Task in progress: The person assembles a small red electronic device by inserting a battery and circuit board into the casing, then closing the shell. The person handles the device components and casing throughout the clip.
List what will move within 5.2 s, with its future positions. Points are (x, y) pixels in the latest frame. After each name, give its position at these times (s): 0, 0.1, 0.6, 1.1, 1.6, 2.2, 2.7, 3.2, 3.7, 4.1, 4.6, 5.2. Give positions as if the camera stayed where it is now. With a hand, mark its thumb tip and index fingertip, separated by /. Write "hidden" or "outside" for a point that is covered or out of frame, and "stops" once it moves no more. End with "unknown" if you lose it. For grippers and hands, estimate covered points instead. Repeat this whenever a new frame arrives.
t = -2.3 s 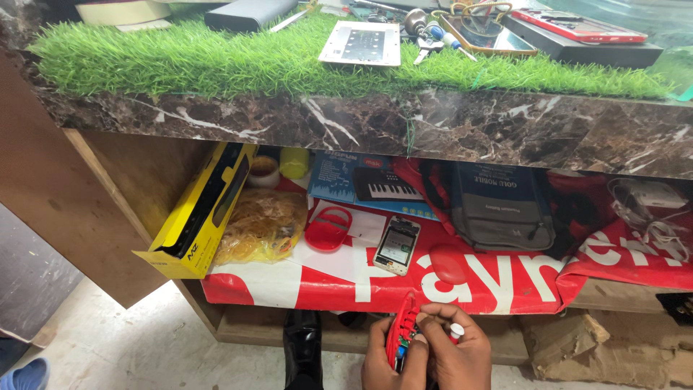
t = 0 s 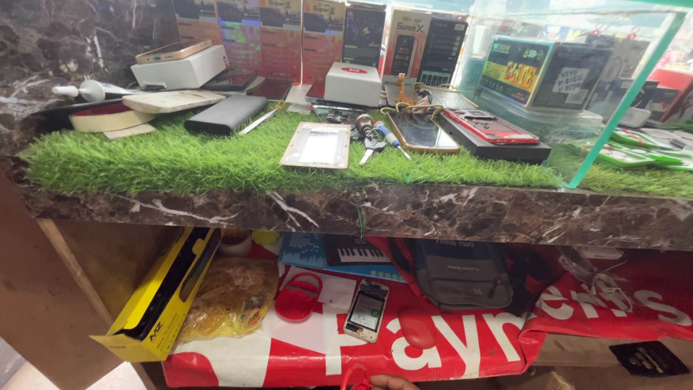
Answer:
red speaker casing with circuit board and battery: (355, 379) (354, 382) outside outside outside outside outside outside outside outside outside outside
right hand: (364, 380)/(372, 364) (362, 385)/(371, 366) outside/(379, 370) outside/(378, 368) stops

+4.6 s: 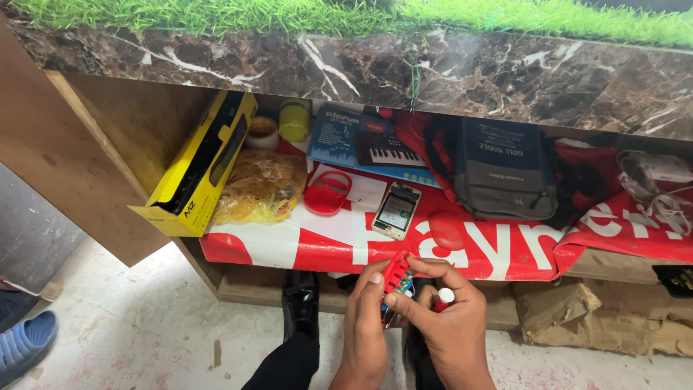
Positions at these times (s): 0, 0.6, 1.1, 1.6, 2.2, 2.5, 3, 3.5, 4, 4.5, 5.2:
red speaker casing with circuit board and battery: (395, 292) (399, 298) (400, 298) (400, 296) (398, 307) stops
left hand: (369, 275)/(400, 262) (365, 273)/(399, 272) (367, 275)/(392, 274) (402, 285)/(403, 268) (391, 280)/(401, 282) stops

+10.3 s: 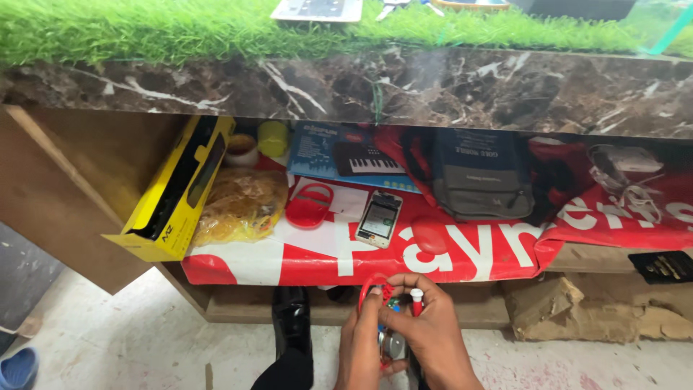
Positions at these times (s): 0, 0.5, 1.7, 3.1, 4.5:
red speaker casing with circuit board and battery: (388, 320) (379, 315) (382, 308) stops
red screwdriver with white cap: (416, 301) (414, 301) (423, 315) stops
left hand: (373, 289)/(379, 294) (357, 278)/(369, 283) (353, 297)/(379, 277) stops

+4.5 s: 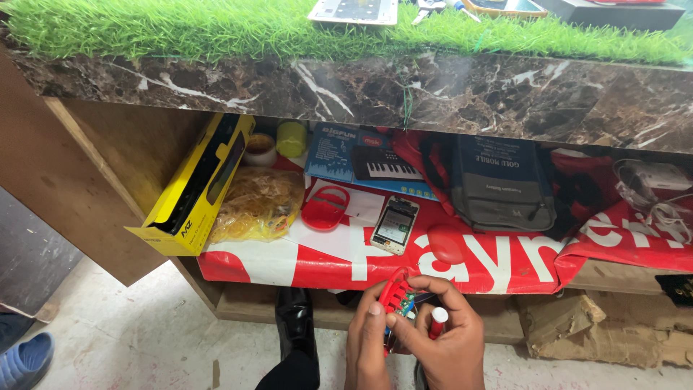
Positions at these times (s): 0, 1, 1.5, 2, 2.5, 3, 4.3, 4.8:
small red plastic button strip: (396, 297) (396, 295) (402, 292) (416, 291) (409, 292) (396, 296) stops
red screwdriver with white cap: (437, 322) (437, 318) (441, 315) (450, 309) (448, 315) (442, 320) stops
left hand: (368, 302)/(398, 281) (372, 297)/(394, 278) (379, 299)/(401, 287) (368, 298)/(393, 294) (358, 298)/(393, 294) (354, 294)/(386, 290) (371, 310)/(373, 293) (366, 300)/(383, 281)
right hand: (390, 320)/(407, 285) (392, 313)/(406, 285) (401, 306)/(409, 284) (430, 295)/(418, 281) (421, 303)/(421, 281) (398, 314)/(409, 286) (388, 319)/(404, 290) (391, 318)/(407, 288)

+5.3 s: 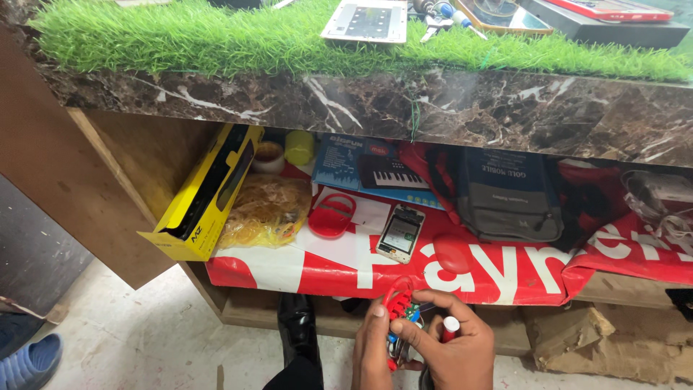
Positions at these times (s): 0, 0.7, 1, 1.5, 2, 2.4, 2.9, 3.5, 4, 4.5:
red speaker casing with circuit board and battery: (401, 326) (398, 330) (398, 331) (396, 334) (395, 336) (393, 340) (393, 342) stops
red screwdriver with white cap: (449, 329) (441, 328) (438, 328) (435, 326) (433, 323) (429, 321) stops
left hand: (374, 306)/(395, 285) (392, 312)/(398, 299) (388, 306)/(395, 296) (386, 305)/(395, 300) (386, 303)/(390, 303) (385, 306)/(390, 308) (384, 305)/(392, 311) (387, 308)/(393, 315) stops
right hand: (397, 326)/(413, 298) (396, 330)/(407, 298) (395, 329)/(404, 297) (401, 322)/(402, 298) (404, 315)/(402, 302) (401, 313)/(399, 305) stops

